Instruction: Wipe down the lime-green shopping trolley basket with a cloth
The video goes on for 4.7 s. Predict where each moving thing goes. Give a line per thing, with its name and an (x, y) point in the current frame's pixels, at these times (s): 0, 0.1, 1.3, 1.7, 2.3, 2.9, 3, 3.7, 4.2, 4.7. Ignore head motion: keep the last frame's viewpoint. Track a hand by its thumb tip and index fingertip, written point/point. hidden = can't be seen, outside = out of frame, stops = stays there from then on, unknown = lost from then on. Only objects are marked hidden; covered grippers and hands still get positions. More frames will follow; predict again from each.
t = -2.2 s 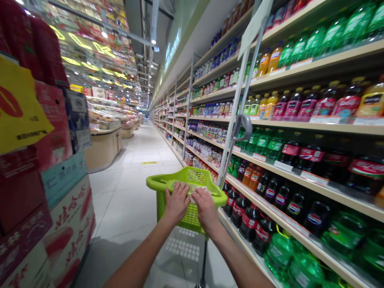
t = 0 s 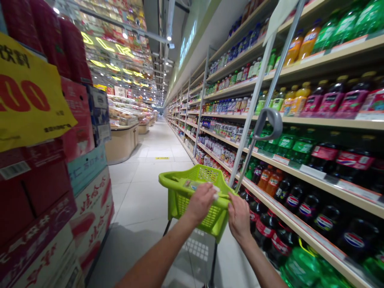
lime-green shopping trolley: (198, 202) (198, 202) (203, 202) (204, 203) (204, 203) (206, 204) (206, 204) (208, 204) (207, 203) (207, 200)
small whitish cloth: (214, 192) (223, 198) (195, 186) (197, 184) (175, 178) (197, 185) (196, 185) (200, 183) (220, 191) (212, 190)
left hand: (211, 196)/(215, 191) (219, 201)/(223, 196) (198, 193)/(201, 185) (196, 189)/(198, 184) (181, 185)/(183, 181) (190, 190)/(193, 185) (188, 191)/(192, 185) (198, 189)/(201, 183) (213, 193)/(217, 190) (210, 197)/(209, 179)
right hand: (231, 204)/(227, 193) (231, 205)/(229, 193) (236, 201)/(238, 186) (233, 198)/(234, 184) (238, 200)/(239, 185) (241, 201)/(241, 187) (242, 201)/(241, 187) (242, 201)/(241, 187) (241, 202)/(240, 188) (216, 196)/(214, 183)

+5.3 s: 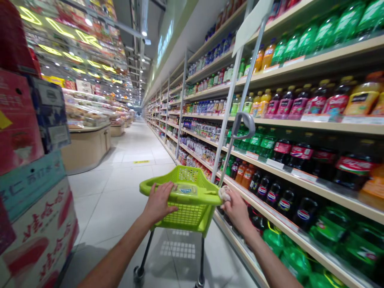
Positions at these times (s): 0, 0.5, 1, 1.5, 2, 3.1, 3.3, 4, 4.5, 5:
lime-green shopping trolley: (183, 202) (181, 206) (183, 207) (184, 206) (186, 206) (186, 205) (186, 205) (192, 206) (197, 205) (198, 211)
small whitish cloth: (224, 194) (224, 195) (222, 193) (215, 192) (206, 190) (214, 189) (187, 192) (217, 189) (218, 187) (201, 196)
left hand: (176, 204)/(175, 185) (178, 206)/(176, 189) (176, 208)/(176, 190) (178, 205)/(178, 190) (173, 203)/(173, 191) (174, 203)/(177, 192) (176, 204)/(179, 194) (177, 206)/(177, 196) (182, 211)/(184, 199) (204, 206)/(200, 189)
right hand: (223, 201)/(219, 190) (223, 200)/(217, 191) (221, 200)/(215, 192) (217, 200)/(211, 192) (208, 196)/(202, 189) (212, 193)/(207, 187) (193, 200)/(186, 192) (215, 193)/(211, 186) (216, 193)/(212, 186) (204, 197)/(203, 181)

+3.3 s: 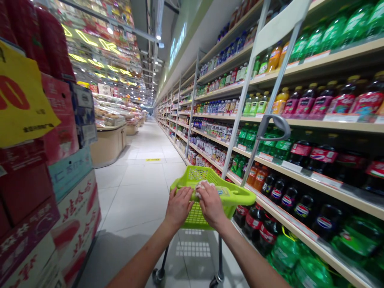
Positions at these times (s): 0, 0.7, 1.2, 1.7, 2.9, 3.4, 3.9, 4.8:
lime-green shopping trolley: (201, 202) (207, 202) (211, 202) (213, 208) (210, 198) (209, 202) (207, 207) (200, 210)
small whitish cloth: (201, 189) (231, 189) (232, 186) (216, 194) (215, 195) (201, 194) (219, 208) (211, 210)
left hand: (191, 200)/(193, 190) (192, 202)/(192, 192) (197, 206)/(199, 195) (218, 203)/(214, 187) (205, 199)/(209, 195) (198, 196)/(200, 194) (214, 215)/(216, 204) (207, 215)/(213, 208)
right hand: (207, 197)/(200, 188) (229, 192)/(225, 185) (230, 192)/(225, 185) (219, 194)/(218, 180) (223, 191)/(220, 185) (222, 194)/(219, 189) unknown

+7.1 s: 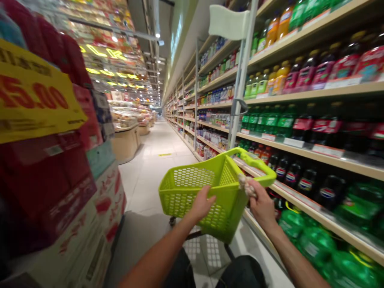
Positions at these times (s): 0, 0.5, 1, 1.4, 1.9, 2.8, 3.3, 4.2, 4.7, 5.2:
lime-green shopping trolley: (207, 194) (213, 192) (209, 194) (203, 190) (199, 188) stops
small whitish cloth: (246, 186) (242, 189) (238, 192) (264, 184) (241, 194) (227, 219) (243, 193) (235, 206) (255, 179) (255, 183)
left hand: (213, 196)/(211, 186) (201, 205)/(198, 188) (197, 203)/(197, 190) (194, 197)/(194, 187) (199, 195)/(198, 185) (226, 209)/(232, 210) (197, 196)/(201, 188) (230, 200)/(239, 208) (200, 195)/(203, 184) (199, 195)/(202, 186)

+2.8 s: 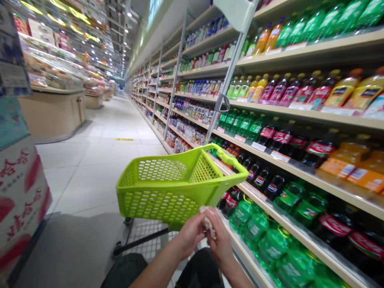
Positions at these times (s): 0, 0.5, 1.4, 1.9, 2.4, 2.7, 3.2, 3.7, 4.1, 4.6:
small whitish cloth: (208, 222) (221, 192) (217, 207) (235, 179) (234, 183) (234, 183) (230, 171) (207, 181) (183, 202) (163, 201)
left hand: (209, 212)/(213, 211) (171, 196)/(176, 185) (215, 202)/(220, 209) (175, 194)/(179, 181) (174, 194)/(178, 183) (174, 195)/(178, 183) (174, 196)/(178, 183) (158, 202)/(165, 184) (180, 208)/(180, 201) (149, 213)/(154, 207)
right hand: (209, 227)/(208, 210) (222, 204)/(215, 196) (215, 211)/(220, 197) (231, 186)/(229, 176) (230, 190)/(228, 180) (229, 192)/(227, 182) (224, 185)/(223, 175) (207, 192)/(204, 182) (188, 207)/(184, 195) (161, 213)/(155, 202)

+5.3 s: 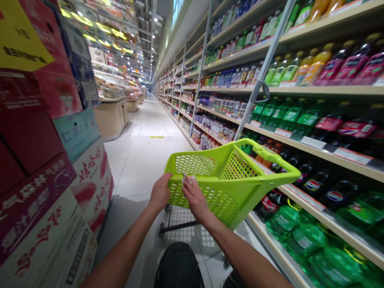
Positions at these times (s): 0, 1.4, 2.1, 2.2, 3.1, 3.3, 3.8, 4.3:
lime-green shopping trolley: (219, 182) (221, 174) (219, 174) (219, 175) (221, 179) stops
small whitish cloth: (189, 181) (234, 188) (251, 187) (249, 184) (261, 176) (243, 173) (218, 179) (211, 176)
left hand: (165, 189)/(174, 175) (211, 179)/(210, 176) (211, 185)/(214, 174) (211, 187)/(213, 174) (214, 189)/(217, 177) (242, 181)/(241, 169) (216, 182)/(220, 178) (206, 182)/(212, 177)
right hand: (187, 199)/(180, 193) (234, 197)/(229, 189) (251, 194)/(246, 184) (252, 191)/(247, 180) (265, 186)/(257, 175) (242, 187)/(240, 168) (265, 181)/(259, 174) (253, 184)/(246, 177)

